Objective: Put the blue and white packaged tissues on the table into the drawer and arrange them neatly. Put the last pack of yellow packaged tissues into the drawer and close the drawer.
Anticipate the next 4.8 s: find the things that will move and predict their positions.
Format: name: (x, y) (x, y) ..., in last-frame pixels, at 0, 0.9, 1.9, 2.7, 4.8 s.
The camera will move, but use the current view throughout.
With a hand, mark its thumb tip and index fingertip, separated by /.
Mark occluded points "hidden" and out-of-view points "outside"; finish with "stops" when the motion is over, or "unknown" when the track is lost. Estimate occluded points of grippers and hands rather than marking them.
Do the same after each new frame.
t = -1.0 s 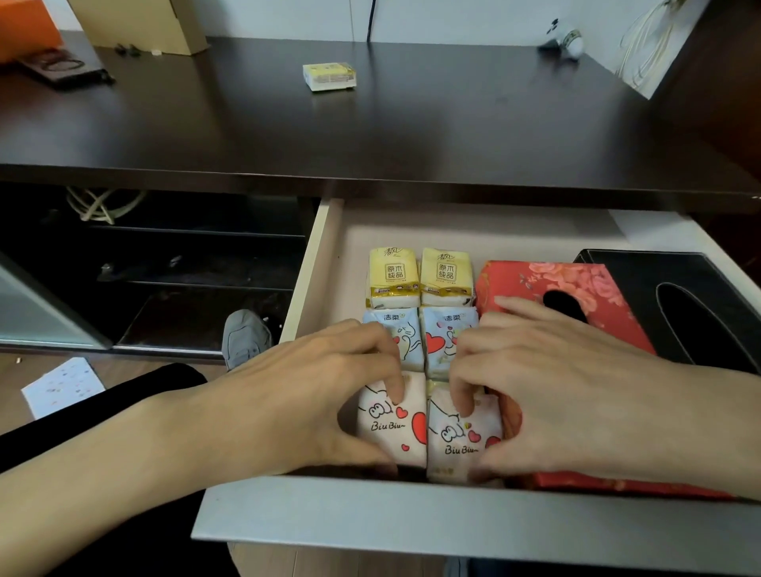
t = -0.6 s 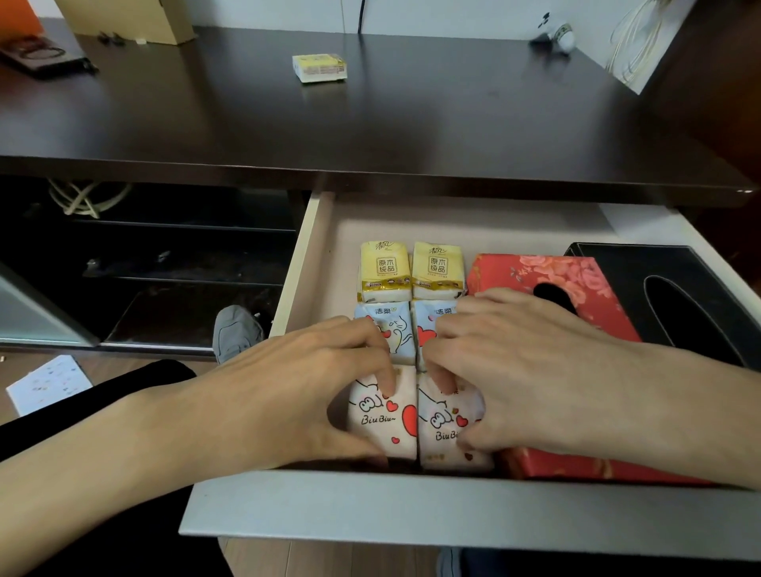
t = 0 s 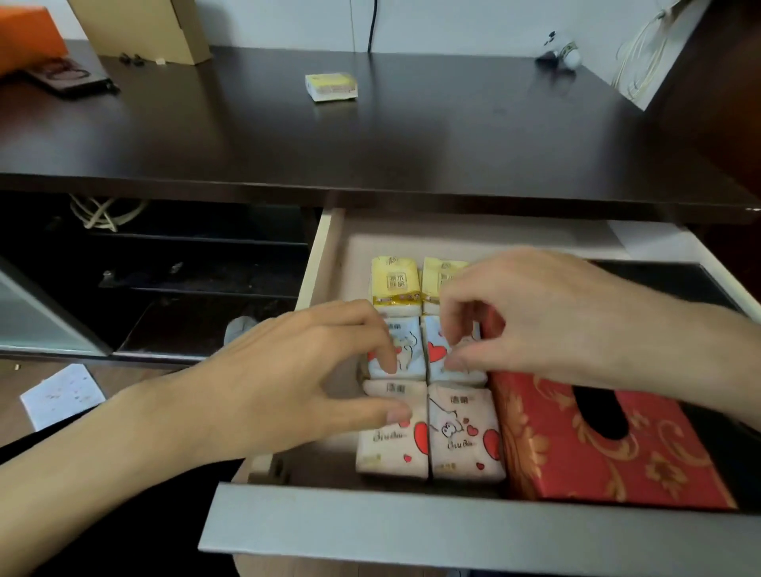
yellow tissue pack: (331, 87) (319, 78) (472, 204) (425, 314) (421, 363)
left hand: (411, 420)/(405, 375) (317, 192)/(314, 204) (393, 288)/(400, 246) (349, 273)/(355, 253) outside/(371, 401)
right hand: (436, 367)/(458, 342) (304, 83)/(323, 63) (431, 220)/(459, 208) (408, 325)/(393, 263) (583, 567)/(538, 396)

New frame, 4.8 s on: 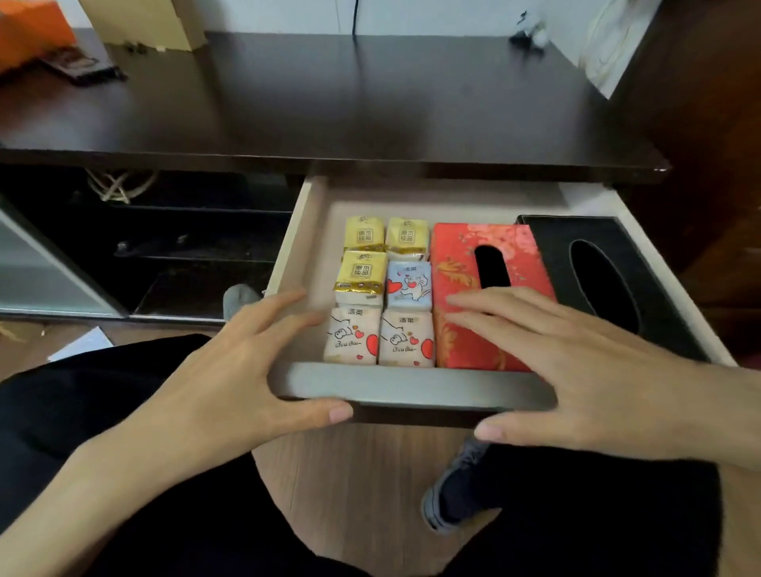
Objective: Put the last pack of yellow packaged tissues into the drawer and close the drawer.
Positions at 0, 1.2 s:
drawer with silver front edge: (476, 303) (468, 227)
left hand: (346, 420)/(331, 310) (359, 304)/(305, 255)
right hand: (468, 407)/(453, 306) (537, 300)/(620, 281)

